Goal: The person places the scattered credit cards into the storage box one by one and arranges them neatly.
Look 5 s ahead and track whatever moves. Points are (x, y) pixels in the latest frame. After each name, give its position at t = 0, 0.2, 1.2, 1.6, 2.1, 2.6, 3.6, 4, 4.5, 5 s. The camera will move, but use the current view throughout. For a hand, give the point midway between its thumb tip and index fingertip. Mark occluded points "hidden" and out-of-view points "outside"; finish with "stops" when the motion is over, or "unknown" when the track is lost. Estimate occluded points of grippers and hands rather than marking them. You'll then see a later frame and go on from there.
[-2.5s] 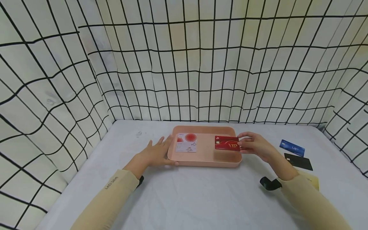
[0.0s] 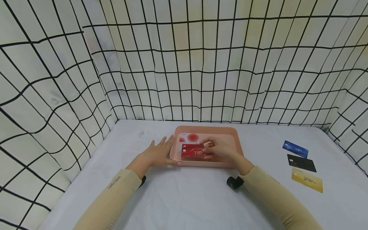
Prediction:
red VIP card: (193, 151) (192, 153) (188, 156) stops
right hand: (194, 146) (192, 147) (188, 151) (187, 153) (188, 155) (189, 156) (190, 157) (190, 156) (194, 151) (219, 145)

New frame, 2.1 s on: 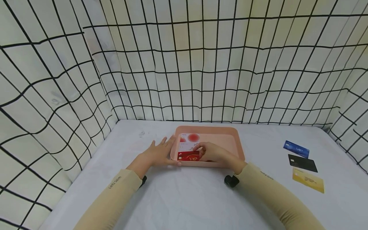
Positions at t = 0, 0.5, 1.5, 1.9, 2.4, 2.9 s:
right hand: (189, 155) (189, 156) (190, 157) (191, 156) (195, 151) (219, 145)

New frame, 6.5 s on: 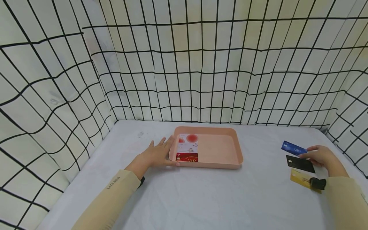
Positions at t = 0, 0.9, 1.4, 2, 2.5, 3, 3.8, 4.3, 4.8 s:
blue VIP card: hidden hidden hidden (276, 139) (265, 137) (254, 135) (234, 135) (223, 134) (213, 134)

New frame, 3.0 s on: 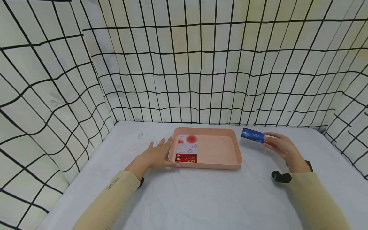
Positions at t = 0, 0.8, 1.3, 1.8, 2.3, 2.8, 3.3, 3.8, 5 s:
blue VIP card: (253, 135) (233, 135) (222, 134) (212, 135) (207, 137) stops
right hand: (257, 135) (236, 133) (226, 132) (215, 132) (210, 134) (208, 134) (211, 134) (209, 137) (208, 140)

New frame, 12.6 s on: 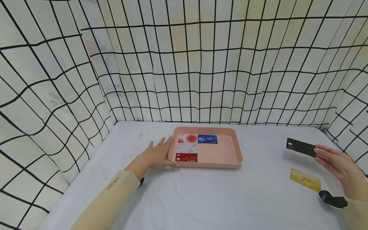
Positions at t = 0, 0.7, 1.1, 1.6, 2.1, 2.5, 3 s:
black card: hidden hidden (280, 141) (270, 140) (260, 139) (250, 140) (241, 141)

